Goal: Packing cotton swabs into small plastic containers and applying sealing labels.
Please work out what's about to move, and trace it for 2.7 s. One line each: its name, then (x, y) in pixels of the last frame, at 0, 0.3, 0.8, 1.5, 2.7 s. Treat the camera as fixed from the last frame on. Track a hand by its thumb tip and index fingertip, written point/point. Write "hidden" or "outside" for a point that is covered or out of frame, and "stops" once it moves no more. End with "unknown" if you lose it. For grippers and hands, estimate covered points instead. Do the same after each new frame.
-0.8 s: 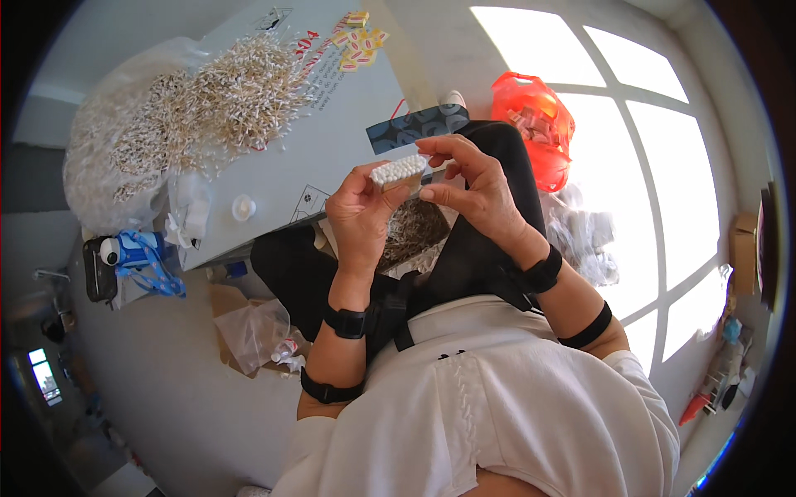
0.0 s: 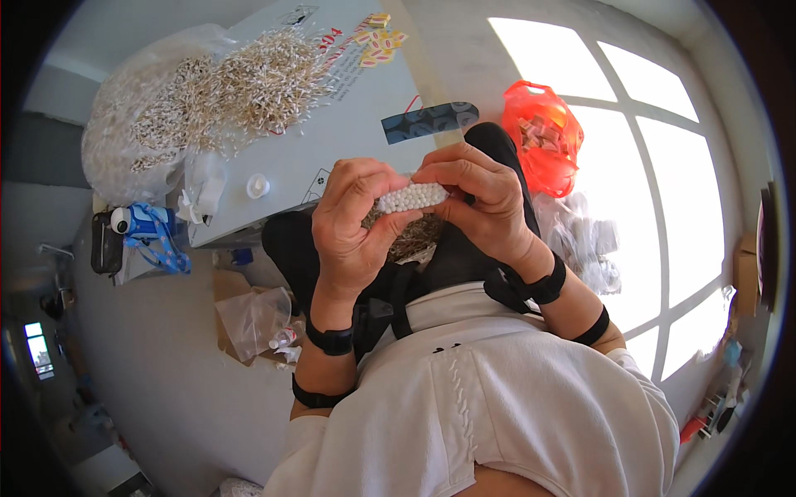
right hand: (436, 205)/(420, 181) (433, 207)/(420, 182) (433, 209)/(421, 180) (428, 208)/(424, 183) (420, 215)/(422, 188)

